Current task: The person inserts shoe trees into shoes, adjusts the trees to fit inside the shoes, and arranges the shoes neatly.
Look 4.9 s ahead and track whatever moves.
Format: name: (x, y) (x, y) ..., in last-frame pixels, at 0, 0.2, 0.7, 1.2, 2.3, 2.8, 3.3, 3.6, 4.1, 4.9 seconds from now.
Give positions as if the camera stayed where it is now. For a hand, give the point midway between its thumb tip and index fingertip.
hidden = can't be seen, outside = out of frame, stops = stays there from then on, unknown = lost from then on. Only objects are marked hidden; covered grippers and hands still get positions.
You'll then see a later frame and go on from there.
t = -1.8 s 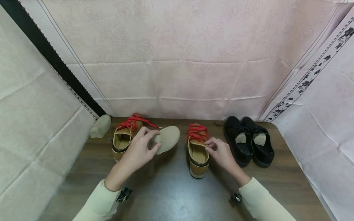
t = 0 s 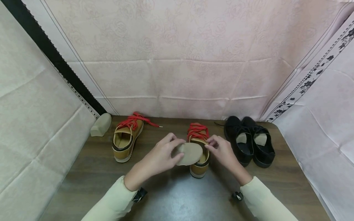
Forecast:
beige shoe tree: (188, 153) (191, 153) (196, 152) (198, 152) stops
left hand: (184, 149) (187, 148) (193, 147) (196, 145) (197, 148) (200, 147) (201, 149) (201, 148) (201, 146) (201, 145)

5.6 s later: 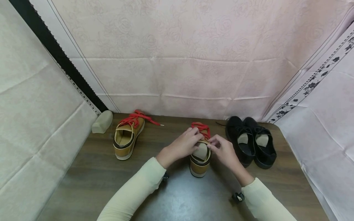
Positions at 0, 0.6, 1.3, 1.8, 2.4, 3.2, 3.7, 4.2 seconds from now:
left hand: (200, 144) (201, 145) (201, 144) (202, 143) (202, 141) (201, 142) (196, 140) (190, 139)
right hand: (207, 144) (206, 144) (207, 144) (207, 144) (207, 144) (207, 144) (206, 145) (204, 151)

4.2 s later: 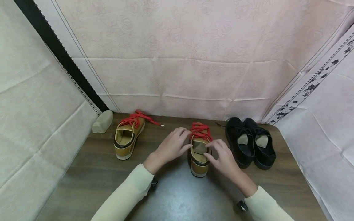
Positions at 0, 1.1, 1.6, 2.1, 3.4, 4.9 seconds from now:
beige shoe tree: (200, 148) (200, 148) (201, 148) (207, 147) (220, 142) (220, 139)
tan shoe with red laces: (200, 149) (200, 149) (201, 149) (207, 147) (219, 142) (219, 140)
left hand: (190, 139) (182, 143) (182, 146) (184, 146) unknown
right hand: (204, 151) (197, 165) (199, 165) (205, 163) (220, 156) (218, 152)

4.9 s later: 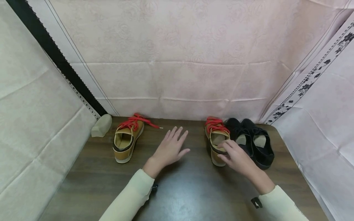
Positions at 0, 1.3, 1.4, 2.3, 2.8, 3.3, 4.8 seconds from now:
left hand: (187, 140) (153, 141) (149, 141) (129, 148) (124, 150) (122, 151) (126, 152)
right hand: (217, 152) (195, 155) (194, 155) (186, 153) (178, 150) (171, 148) (162, 150)

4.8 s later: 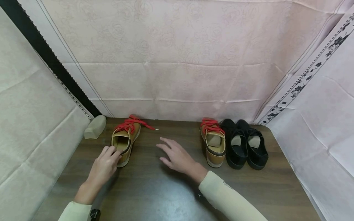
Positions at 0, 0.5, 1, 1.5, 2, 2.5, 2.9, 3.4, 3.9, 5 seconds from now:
tan shoe with red laces: (124, 141) (130, 141) (135, 141) (142, 140) (150, 140) (155, 141) (160, 143) (165, 144) (170, 146) (179, 150)
left hand: (120, 154) (125, 155) (130, 155) (139, 154) (146, 155) (154, 155) (160, 156) (167, 159) (174, 161) (185, 167)
right hand: (157, 152) (161, 150) (166, 149) (171, 149) (174, 149) (177, 149) (180, 149) (183, 147) (185, 146) (187, 146)

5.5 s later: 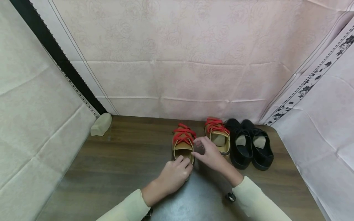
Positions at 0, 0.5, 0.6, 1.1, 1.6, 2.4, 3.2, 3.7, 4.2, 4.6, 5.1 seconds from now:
left hand: (189, 167) (190, 168) (189, 168) (186, 169) (186, 169) (187, 170) (170, 157) (153, 148) (143, 142) (135, 141) (130, 140)

